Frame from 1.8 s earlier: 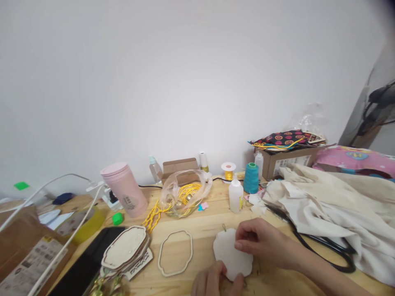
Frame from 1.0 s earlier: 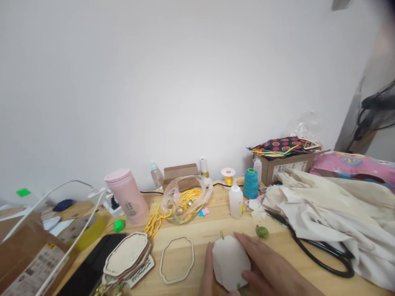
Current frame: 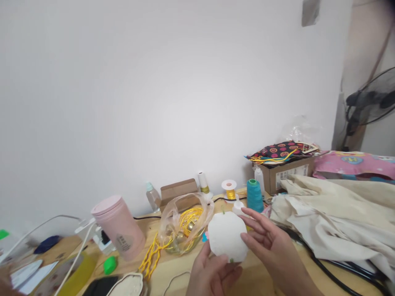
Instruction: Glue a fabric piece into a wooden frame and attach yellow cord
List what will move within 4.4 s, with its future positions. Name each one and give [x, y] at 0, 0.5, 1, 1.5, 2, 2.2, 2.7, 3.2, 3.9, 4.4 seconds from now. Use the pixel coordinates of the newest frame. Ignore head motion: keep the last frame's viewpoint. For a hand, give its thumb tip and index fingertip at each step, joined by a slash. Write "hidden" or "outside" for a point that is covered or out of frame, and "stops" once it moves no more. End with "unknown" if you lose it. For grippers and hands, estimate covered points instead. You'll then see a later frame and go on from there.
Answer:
left hand: [228, 249]/[220, 227] [234, 256]/[223, 238] [237, 265]/[220, 229] [238, 268]/[221, 231] [239, 269]/[220, 232] [237, 267]/[220, 232] [234, 268]/[222, 231] [234, 266]/[219, 230] [232, 269]/[220, 229] [233, 264]/[221, 231]

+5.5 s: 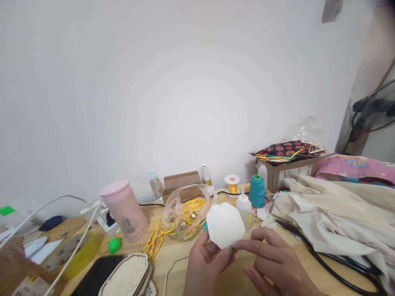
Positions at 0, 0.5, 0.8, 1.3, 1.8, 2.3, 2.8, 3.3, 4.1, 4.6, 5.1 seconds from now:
left hand: [232, 244]/[222, 226] [235, 247]/[223, 226] [233, 247]/[224, 226] [229, 245]/[220, 220] [225, 239]/[221, 223] [223, 236]/[218, 224] [225, 237]/[218, 221] [236, 246]/[225, 225] [235, 246]/[224, 226] [234, 248]/[222, 226] [235, 250]/[225, 228]
right hand: [247, 264]/[251, 277] [246, 262]/[242, 272] [246, 266]/[244, 274] [246, 264]/[245, 271] [246, 259]/[247, 277] [247, 254]/[256, 282] [243, 235]/[244, 244] [240, 242]/[243, 252] [234, 257]/[238, 260] [236, 254]/[240, 265] [237, 251]/[245, 259]

